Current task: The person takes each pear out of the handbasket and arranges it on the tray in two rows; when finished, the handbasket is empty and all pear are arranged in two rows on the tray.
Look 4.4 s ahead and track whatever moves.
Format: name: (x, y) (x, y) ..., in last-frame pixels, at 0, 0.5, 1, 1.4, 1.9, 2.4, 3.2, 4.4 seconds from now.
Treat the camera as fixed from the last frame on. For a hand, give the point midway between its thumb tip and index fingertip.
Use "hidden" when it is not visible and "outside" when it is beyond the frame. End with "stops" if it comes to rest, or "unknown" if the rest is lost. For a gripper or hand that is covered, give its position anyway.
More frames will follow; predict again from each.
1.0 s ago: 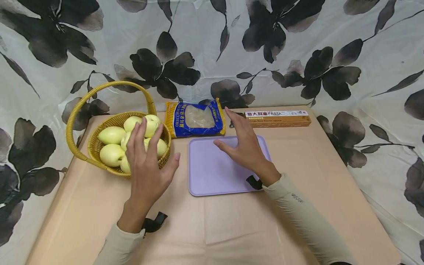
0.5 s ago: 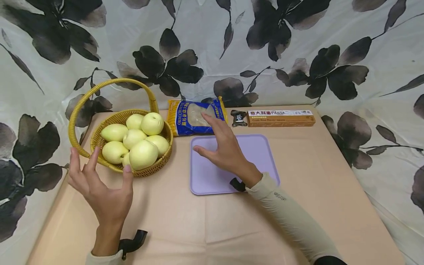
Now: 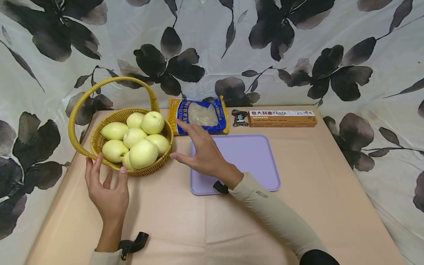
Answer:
pale yellow-green pear: (143, 154) (143, 154) (143, 155) (156, 146) (189, 139) (198, 141) (200, 140) (210, 143)
right hand: (170, 138) (144, 152) (137, 154) (151, 147) (187, 140) (196, 141) (198, 138) (150, 120)

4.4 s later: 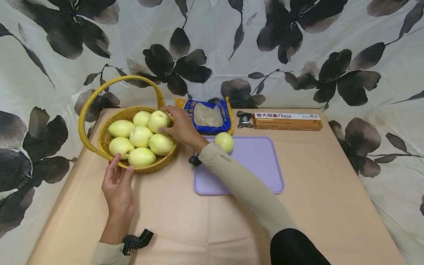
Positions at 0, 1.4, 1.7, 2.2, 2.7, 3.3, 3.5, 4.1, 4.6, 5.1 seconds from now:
pale yellow-green pear: (159, 121) (201, 118) (223, 122) (244, 136) (234, 142) (226, 141) stops
right hand: (156, 119) (200, 117) (222, 121) (246, 135) (236, 142) (232, 144) (233, 144) (234, 138) (199, 134) (162, 141)

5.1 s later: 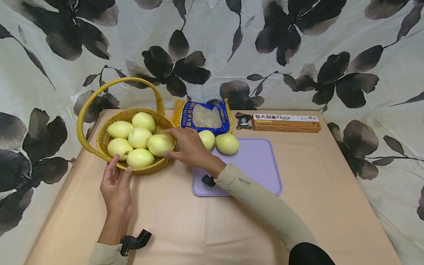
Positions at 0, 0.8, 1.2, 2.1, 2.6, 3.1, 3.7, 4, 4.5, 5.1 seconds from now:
pale yellow-green pear: (159, 145) (158, 142) (164, 135) (231, 132) (249, 139) stops
right hand: (160, 142) (153, 140) (159, 134) (231, 130) (250, 136) (249, 138) (247, 137) (230, 132) (172, 144) (140, 152)

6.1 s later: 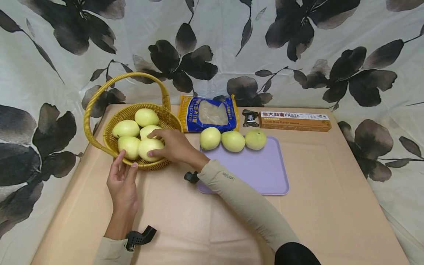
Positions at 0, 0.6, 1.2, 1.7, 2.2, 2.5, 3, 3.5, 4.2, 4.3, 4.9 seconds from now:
pale yellow-green pear: (151, 149) (170, 136) (214, 124) (248, 124) (274, 127) (277, 134) (275, 139) stops
right hand: (145, 146) (167, 132) (214, 122) (251, 121) (277, 124) (281, 130) (279, 134) (278, 128) (224, 115) (216, 114) (171, 127)

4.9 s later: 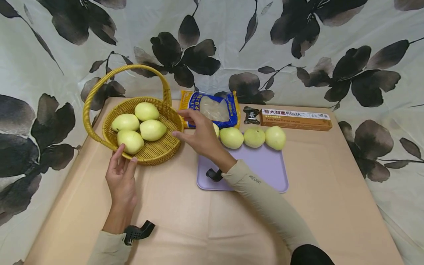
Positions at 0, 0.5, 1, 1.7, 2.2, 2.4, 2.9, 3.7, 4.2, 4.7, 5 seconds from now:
pale yellow-green pear: (152, 130) (152, 130) (148, 130) (151, 133) (156, 128) (164, 126) (194, 135) (209, 151) (206, 154) (208, 156) (208, 156)
right hand: (172, 122) (148, 128) (139, 129) (146, 133) (150, 128) (158, 126) (190, 134) (205, 151) (203, 152) (185, 145) (160, 141)

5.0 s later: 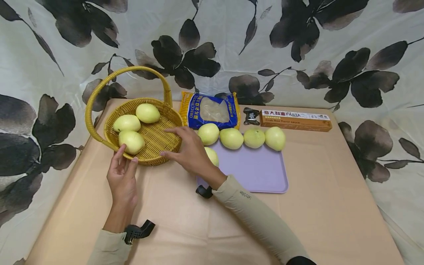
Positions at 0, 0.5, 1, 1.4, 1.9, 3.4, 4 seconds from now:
pale yellow-green pear: (131, 141) (131, 141) (131, 141) (133, 140) (143, 134) (229, 152) (229, 155)
right hand: (160, 142) (132, 136) (125, 139) (126, 138) (137, 132) (229, 153) (227, 155)

